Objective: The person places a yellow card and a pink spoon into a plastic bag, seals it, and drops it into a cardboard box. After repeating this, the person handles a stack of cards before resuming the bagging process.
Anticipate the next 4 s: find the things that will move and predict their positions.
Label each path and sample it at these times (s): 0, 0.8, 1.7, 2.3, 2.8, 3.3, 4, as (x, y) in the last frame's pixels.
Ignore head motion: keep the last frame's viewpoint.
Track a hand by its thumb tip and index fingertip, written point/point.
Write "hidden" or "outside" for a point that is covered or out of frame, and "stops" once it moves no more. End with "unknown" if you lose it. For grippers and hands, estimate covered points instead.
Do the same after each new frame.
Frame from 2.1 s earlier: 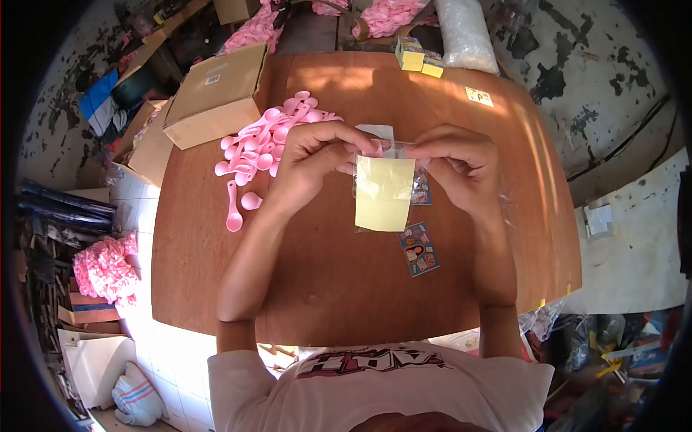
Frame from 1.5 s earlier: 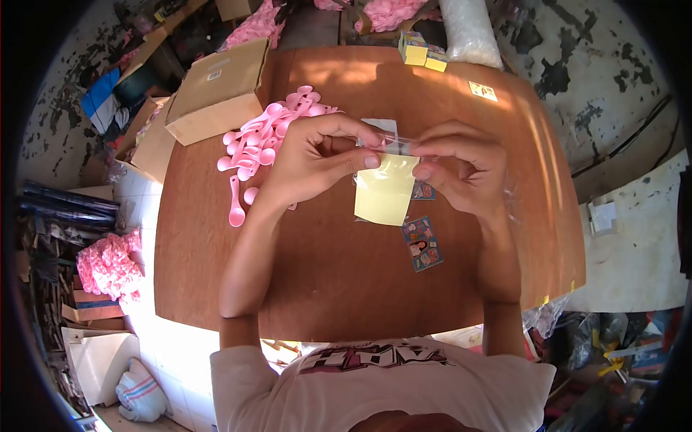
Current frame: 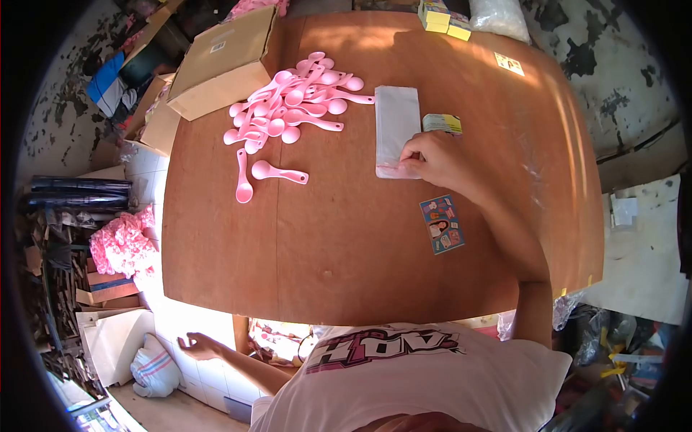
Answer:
clear plastic bag: (398, 133) (401, 151) (384, 137) (348, 98) (372, 128) (363, 134) (361, 157)
yellow card with printed front: (442, 224) (442, 224) (442, 224) (445, 299) (462, 67) (407, 117) (371, 160)
left hand: (186, 333)/(179, 335) (400, 168)/(404, 135) (387, 102)/(393, 95) (329, 56)/(326, 38) (376, 121)/(382, 91) (384, 139)/(390, 92) (384, 123)/(388, 72)
right hand: (407, 161)/(409, 160) (411, 143)/(414, 141) (437, 189)/(438, 159) (466, 321)/(461, 314) (531, 70)/(529, 42) (438, 91)/(436, 74) (408, 129)/(392, 112)

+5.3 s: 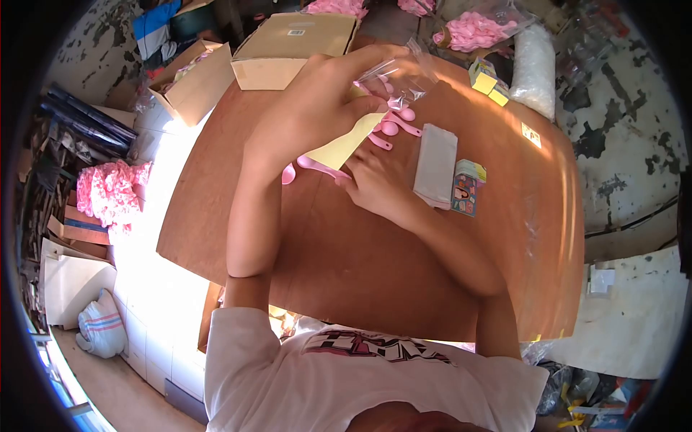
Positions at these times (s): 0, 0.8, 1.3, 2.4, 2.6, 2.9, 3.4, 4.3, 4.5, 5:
clear plastic bag: (368, 113) (418, 149) (450, 171) (461, 182) (467, 167) (467, 170) (467, 170) (471, 196) (471, 197) (466, 200)
yellow card with printed front: (344, 145) (409, 169) (443, 191) (454, 198) (461, 185) (461, 188) (459, 190) (463, 212) stops
pink plastic spoon: (322, 167) (544, 134) (520, 157) (479, 185) (484, 177) (482, 181) (482, 181) (500, 198) (496, 200) (492, 198)
left hand: (383, 95)/(409, 45) (433, 143)/(465, 97) (465, 177)/(490, 127) (464, 158)/(469, 156) (467, 154)/(473, 150) (462, 155)/(470, 149) (466, 157)/(471, 154) (480, 165)/(487, 155) (473, 170)/(483, 159) (468, 181)/(486, 159)
right hand: (344, 174)/(349, 161) (564, 130)/(572, 117) (520, 135)/(532, 125) (515, 311)/(526, 295) (546, 392)/(539, 363) (562, 355)/(553, 366) (524, 360)/(549, 336) (514, 153)/(518, 150) (501, 167)/(510, 161) (497, 165)/(504, 161)

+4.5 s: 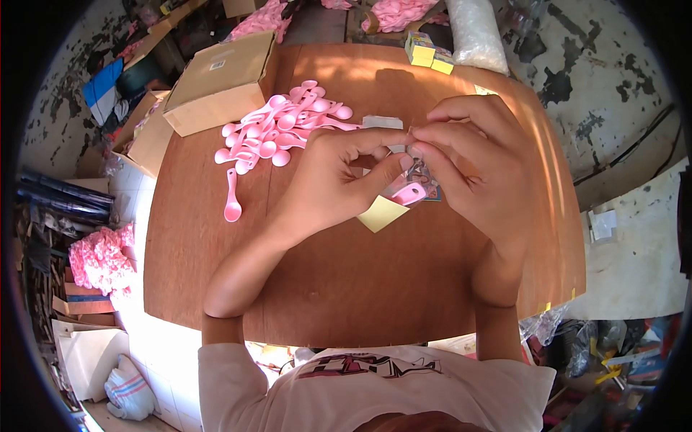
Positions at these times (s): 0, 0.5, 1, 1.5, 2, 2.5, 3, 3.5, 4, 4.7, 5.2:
clear plastic bag: (398, 191) (394, 197) (416, 184) (385, 141) (385, 145) (400, 146) (387, 130) (384, 136) (377, 151) (372, 162) (369, 150)
yellow card with printed front: (382, 213) (380, 216) (387, 207) (365, 167) (376, 167) (387, 161) (379, 155) (382, 162) (373, 166) (369, 176) (366, 163)
pink plastic spoon: (408, 194) (404, 195) (413, 197) (387, 153) (395, 143) (409, 147) (395, 119) (400, 119) (397, 125) (395, 132) (394, 126)
left hand: (396, 158)/(408, 140) (393, 172)/(409, 139) (391, 171)/(414, 143) (369, 122)/(373, 88) (384, 125)/(371, 80) (393, 174)/(403, 128) (389, 139)/(388, 102) (353, 100)/(360, 94) (347, 102)/(355, 91) (327, 119)/(351, 114) (350, 129)/(359, 86)
right hand: (424, 145)/(430, 133) (423, 143)/(428, 136) (465, 129)/(465, 125) (525, 169)/(526, 165) (396, 121)/(393, 104) (415, 105)/(408, 104) (408, 106)/(399, 102) (414, 105)/(406, 96) (421, 120)/(410, 110) (423, 137)/(408, 126) (403, 142)/(405, 124)

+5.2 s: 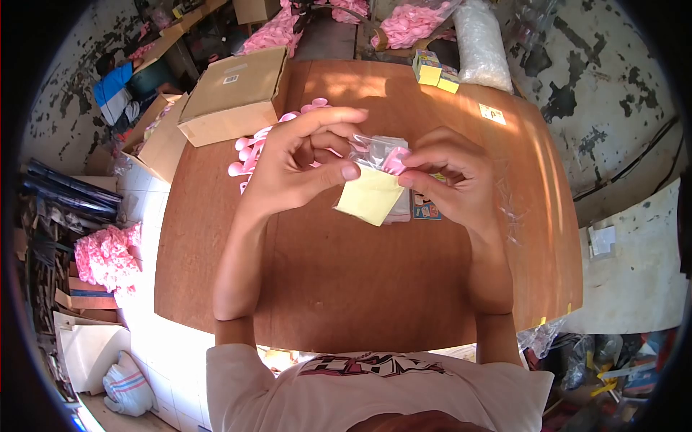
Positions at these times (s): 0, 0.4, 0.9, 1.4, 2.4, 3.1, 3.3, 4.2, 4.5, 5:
clear plastic bag: (373, 184) (343, 178) hidden hidden hidden hidden hidden hidden hidden hidden
yellow card with printed front: (370, 194) (342, 192) hidden hidden hidden hidden hidden hidden hidden hidden
pink plastic spoon: (395, 162) (358, 151) hidden hidden hidden hidden hidden hidden hidden hidden
clear plastic bag: hidden hidden (411, 171) (411, 171) (353, 151) (351, 182) (349, 179) (360, 197) (368, 174) (377, 172)
yellow card with printed front: (426, 203) (426, 203) (426, 203) (426, 203) (426, 203) (434, 205) (445, 190) (428, 116) (419, 125) (391, 165)
left hand: (356, 164)/(365, 126) (315, 173)/(305, 105) (147, 359)/(136, 360) (170, 347)/(154, 350) (372, 126)/(371, 105) (379, 145)/(383, 123) (373, 137)/(376, 120) (395, 163)/(400, 157) (398, 154)/(397, 151) (398, 168)/(399, 162)
right hand: (402, 175)/(405, 160) (426, 165)/(428, 139) (433, 148)/(428, 135) (364, 215)/(368, 209) (433, 221)/(433, 205) (445, 209)/(444, 199) (460, 193)/(456, 187) (455, 114)/(439, 115) (441, 125)/(433, 130) (423, 151)/(419, 141)

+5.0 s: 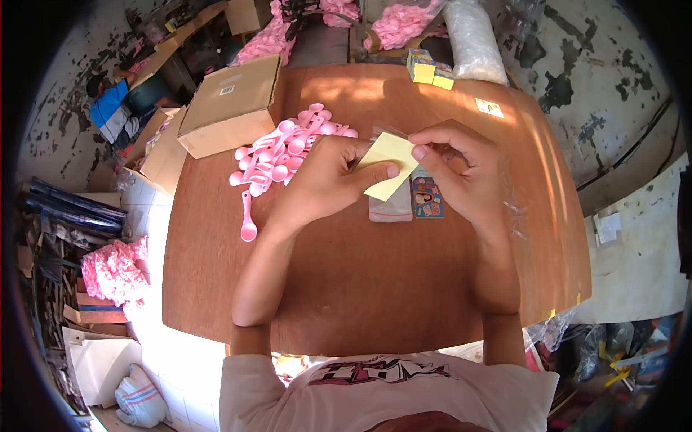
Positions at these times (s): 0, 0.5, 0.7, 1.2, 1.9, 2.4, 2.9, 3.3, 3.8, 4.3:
clear plastic bag: (373, 173) (375, 179) (377, 184) (381, 188) (371, 174) (360, 172) (339, 153) (350, 164) (352, 166) (366, 180)
yellow card with printed front: (387, 165) (375, 183) (376, 192) (375, 212) (327, 215) (328, 206) (327, 176) (337, 184) (339, 185) (356, 195)
pink plastic spoon: (248, 217) (248, 217) (248, 217) (248, 217) (248, 217) (248, 226) (454, 87) (420, 139) (443, 119) (413, 124)
left hand: (394, 168)/(395, 161) (394, 164)/(398, 145) (397, 170)/(401, 144) (408, 184)/(415, 147) (364, 168)/(364, 133) (365, 165)/(364, 127) (346, 141)/(351, 116) (368, 158)/(370, 132) (369, 160)/(371, 137) (391, 174)/(391, 143)
right hand: (418, 149)/(413, 138) (409, 167)/(401, 155) (410, 175)/(398, 158) (410, 188)/(402, 181) (275, 194)/(260, 189) (266, 206)/(259, 202) (471, 78)/(463, 76) (433, 116)/(418, 111) (457, 107)/(441, 100) (431, 111)/(434, 91)

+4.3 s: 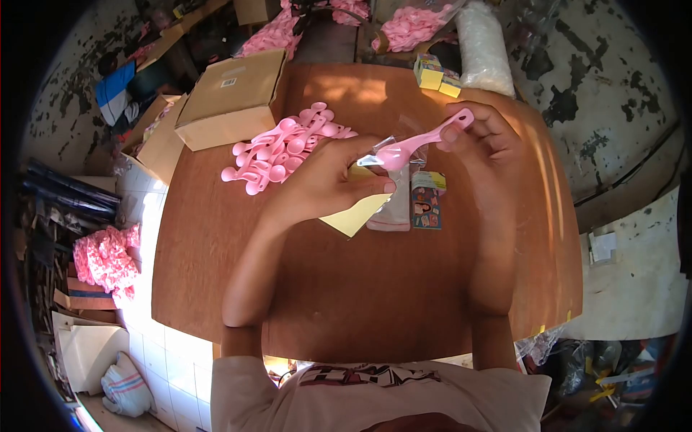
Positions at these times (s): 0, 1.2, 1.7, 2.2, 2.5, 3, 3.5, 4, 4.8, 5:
clear plastic bag: (368, 190) (395, 201) (322, 269) (325, 262) (337, 214) (385, 201) (407, 225) (418, 198) (413, 205) (421, 198)
yellow card with printed front: (357, 206) (379, 223) (331, 257) (340, 252) (342, 238) (375, 227) (390, 240) (403, 226) (414, 233) (410, 227)
pink plastic spoon: (424, 139) (406, 188) (326, 268) (334, 259) (336, 219) (384, 198) (394, 203) (405, 207) (413, 209) (423, 200)
left hand: (395, 188)/(397, 154) (398, 196)/(408, 163) (381, 157)/(386, 147) (362, 139)/(364, 126) (331, 110)/(344, 101) (398, 167)/(406, 156) (404, 205)/(410, 191) (415, 172)/(414, 157) (416, 223)/(427, 149) (421, 215)/(428, 190)
right hand: (444, 126)/(448, 105) (428, 132)/(441, 96) (375, 243)/(383, 192) (315, 292)/(313, 283) (364, 195)/(361, 194) (441, 154)/(449, 137) (432, 187)/(428, 177) (545, 169)/(539, 168) (428, 173)/(424, 165) (450, 157)/(448, 149)

